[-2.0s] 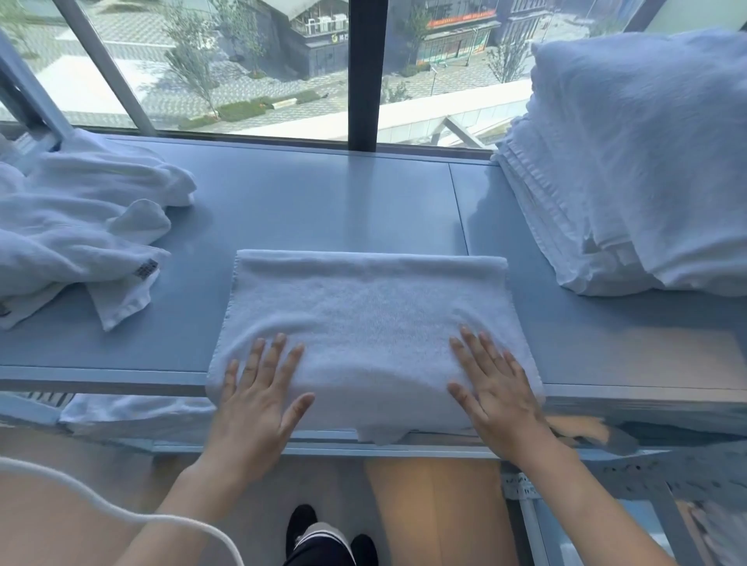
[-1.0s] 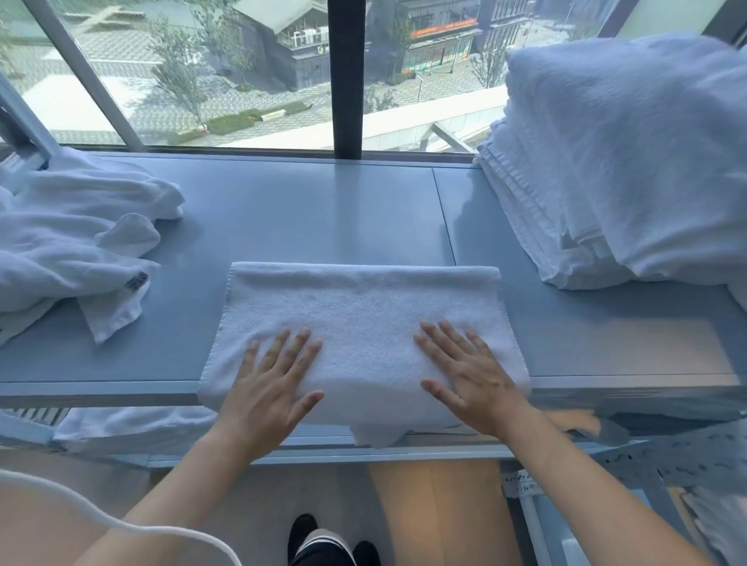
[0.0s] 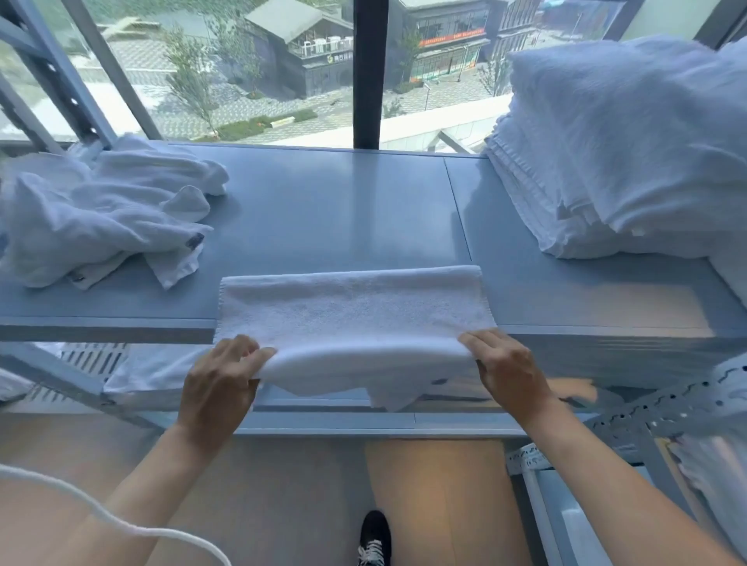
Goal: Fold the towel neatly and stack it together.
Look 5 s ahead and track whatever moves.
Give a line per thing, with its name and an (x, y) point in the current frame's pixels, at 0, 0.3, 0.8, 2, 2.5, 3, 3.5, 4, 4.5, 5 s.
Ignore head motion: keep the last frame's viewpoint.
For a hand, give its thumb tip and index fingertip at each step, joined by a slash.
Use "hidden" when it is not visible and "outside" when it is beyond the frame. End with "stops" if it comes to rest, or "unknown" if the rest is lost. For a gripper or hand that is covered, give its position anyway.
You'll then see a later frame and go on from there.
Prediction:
white hand towel: (356, 336) (288, 402) (295, 512) (397, 309) (355, 260) (366, 262) (372, 277) (377, 267) (382, 229) (378, 265)
left hand: (244, 370)/(268, 352) (127, 448)/(149, 421) (114, 493)/(132, 478) (273, 280)/(299, 261) (258, 227)/(286, 198) (320, 286)/(325, 265) (359, 332)/(367, 301) (266, 303)/(291, 280) (281, 155)/(301, 144) (261, 308)/(294, 282)
right hand: (490, 352)/(465, 339) (438, 380)/(413, 368) (485, 464)/(460, 450) (520, 268)/(503, 265) (453, 252)/(441, 220) (403, 278)/(407, 252) (406, 340)/(393, 299) (490, 309)/(458, 291) (500, 172)/(484, 163) (498, 309)/(472, 295)

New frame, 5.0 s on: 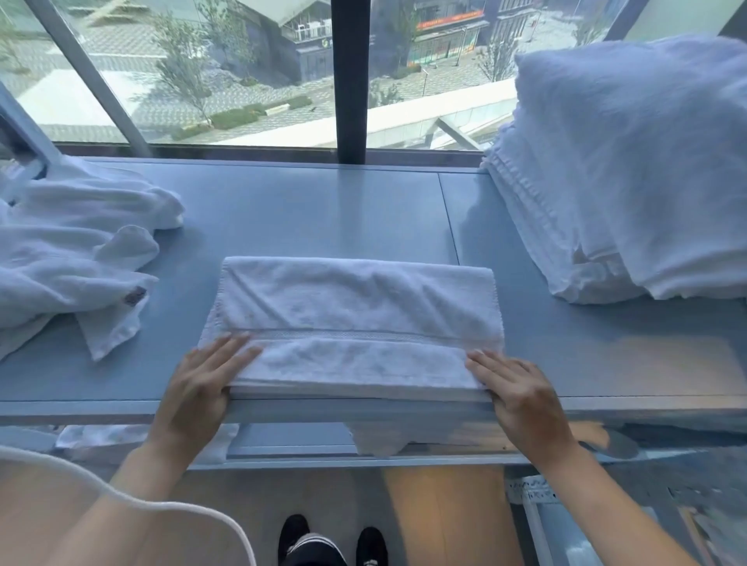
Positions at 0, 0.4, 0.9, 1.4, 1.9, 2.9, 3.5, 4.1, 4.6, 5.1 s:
white hand towel: (356, 327) (354, 327) (359, 329) (360, 331) (361, 333) (353, 339) (372, 359) (375, 366) (364, 396) outside
left hand: (210, 389)/(254, 348) (181, 372)/(226, 329) (224, 390)/(252, 368) (209, 399)/(248, 372) (349, 330)/(348, 293) (316, 358)/(295, 320) (341, 376)/(334, 334) (347, 433)/(348, 366) (321, 445)/(333, 417) outside
right hand: (501, 382)/(470, 361) (495, 394)/(465, 376) (514, 363)/(484, 347) (531, 375)/(495, 358) (367, 336)/(368, 295) (355, 328)/(371, 290) (381, 354)/(370, 317) (400, 428)/(392, 353) (410, 442)/(396, 401) outside

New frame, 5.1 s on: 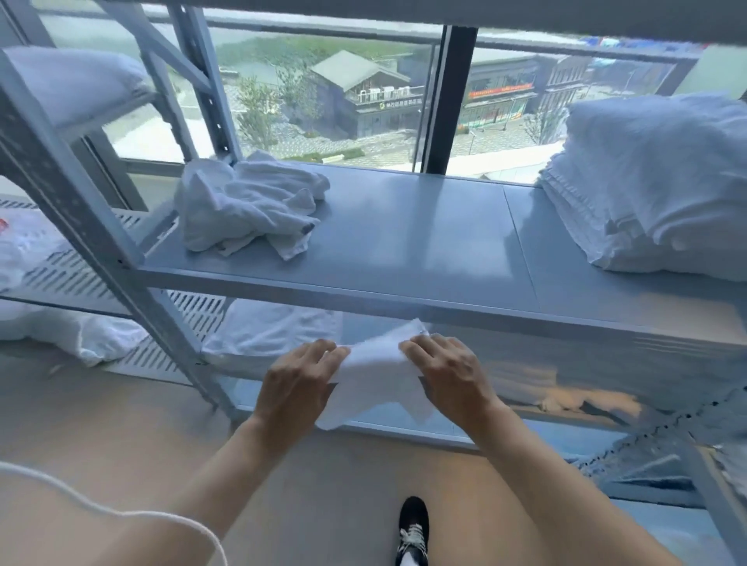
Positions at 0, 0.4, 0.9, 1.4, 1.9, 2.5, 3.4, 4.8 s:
white hand towel: (373, 373) (412, 410) (480, 371) (469, 331) (452, 313) (456, 293) (448, 283) (462, 285)
left hand: (330, 384)/(341, 352) (362, 412)/(379, 381) (482, 339)/(484, 322) (447, 279)/(453, 258) (417, 261)/(429, 249) (409, 276)/(421, 264) (415, 279)/(441, 257) (462, 263)/(461, 246)
right hand: (429, 371)/(409, 353) (472, 409)/(455, 390) (565, 345)/(546, 330) (522, 267)/(515, 257) (482, 252)/(477, 242) (461, 263)/(465, 249) (492, 285)/(477, 263) (475, 254)/(478, 235)

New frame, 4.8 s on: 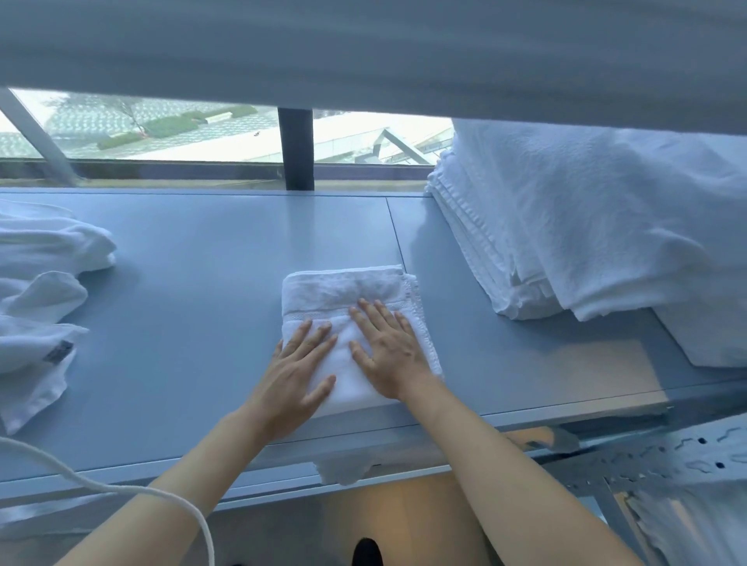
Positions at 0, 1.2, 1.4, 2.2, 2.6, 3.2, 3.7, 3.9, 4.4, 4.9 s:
white hand towel: (355, 338) (453, 307) (461, 301) stops
white hand towel: (35, 344) (35, 344) (35, 344) outside outside outside (95, 375) (111, 376) (94, 392) (141, 385)
left hand: (333, 373)/(333, 332) (376, 329)/(369, 296) (288, 331)/(282, 297) outside outside outside (180, 366)/(179, 338) (157, 395)/(160, 349) (61, 479)/(54, 471) (71, 452)/(65, 443)
right hand: (354, 341)/(356, 306) (408, 311)/(405, 279) (333, 311)/(330, 279) outside outside outside (269, 363)/(254, 338) (259, 371)/(252, 331) (90, 385)/(65, 346) (216, 357)/(202, 320)

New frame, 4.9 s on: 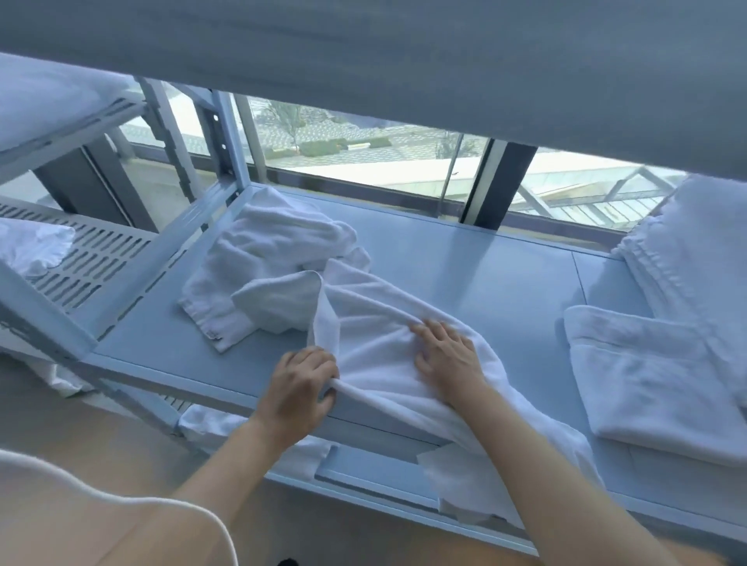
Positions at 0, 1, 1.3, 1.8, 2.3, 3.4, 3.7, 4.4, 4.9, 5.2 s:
white hand towel: (397, 362) (435, 401) (432, 418) (446, 432) (425, 446) (390, 448) (403, 449) (433, 431) stops
left hand: (327, 394)/(330, 387) (372, 361)/(386, 348) (398, 375)/(396, 335) (413, 377)/(396, 341) (369, 415)/(348, 380) (358, 406)/(350, 362) (355, 419)/(343, 372) (335, 377)/(324, 343) (336, 378)/(322, 342) (342, 370)/(331, 334)
right hand: (422, 357)/(414, 322) (447, 358)/(453, 327) (452, 396)/(455, 366) (484, 389)/(496, 361) (495, 480)/(489, 435) (507, 463)/(533, 434) (511, 428)/(546, 403) (535, 361)/(532, 337) (500, 427)/(499, 394) (496, 419)/(488, 382)

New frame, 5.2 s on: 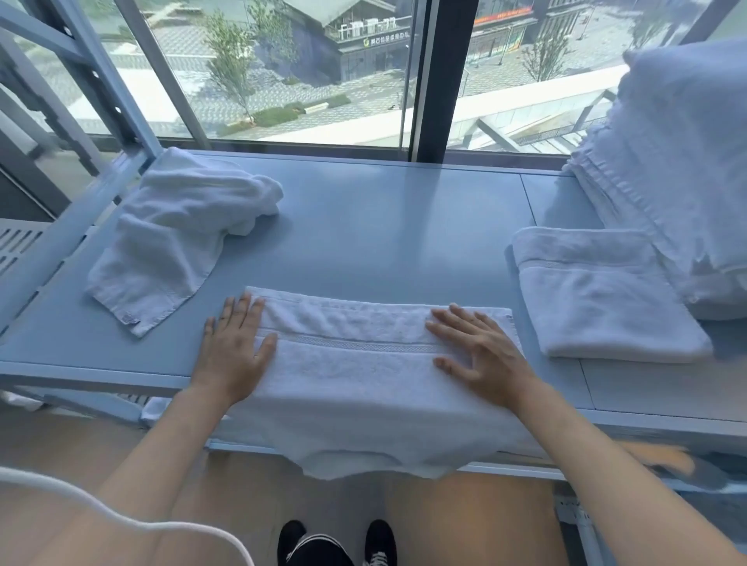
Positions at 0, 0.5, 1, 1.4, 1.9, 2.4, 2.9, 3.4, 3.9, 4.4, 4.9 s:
white hand towel: (368, 383) (387, 360) (382, 358) (381, 338) (380, 317) (379, 323) (382, 318) (382, 315) (380, 320) stops
left hand: (272, 334)/(259, 300) (346, 332)/(341, 299) (358, 367)/(349, 324) (363, 313)/(358, 278) (371, 286)/(367, 256) (339, 355)/(333, 315) (341, 343)/(334, 304) (347, 310)/(340, 277) (354, 376)/(351, 336) (352, 376)/(348, 335) (298, 403)/(300, 356)
right hand: (439, 355)/(430, 319) (443, 305)/(438, 276) (431, 361)/(438, 321) (428, 317)/(438, 280) (425, 269)/(435, 240) (430, 275)/(438, 246) (453, 337)/(461, 300) (451, 309)/(459, 276) (446, 313)/(453, 280) (440, 376)/(438, 334) (463, 423)/(464, 356)

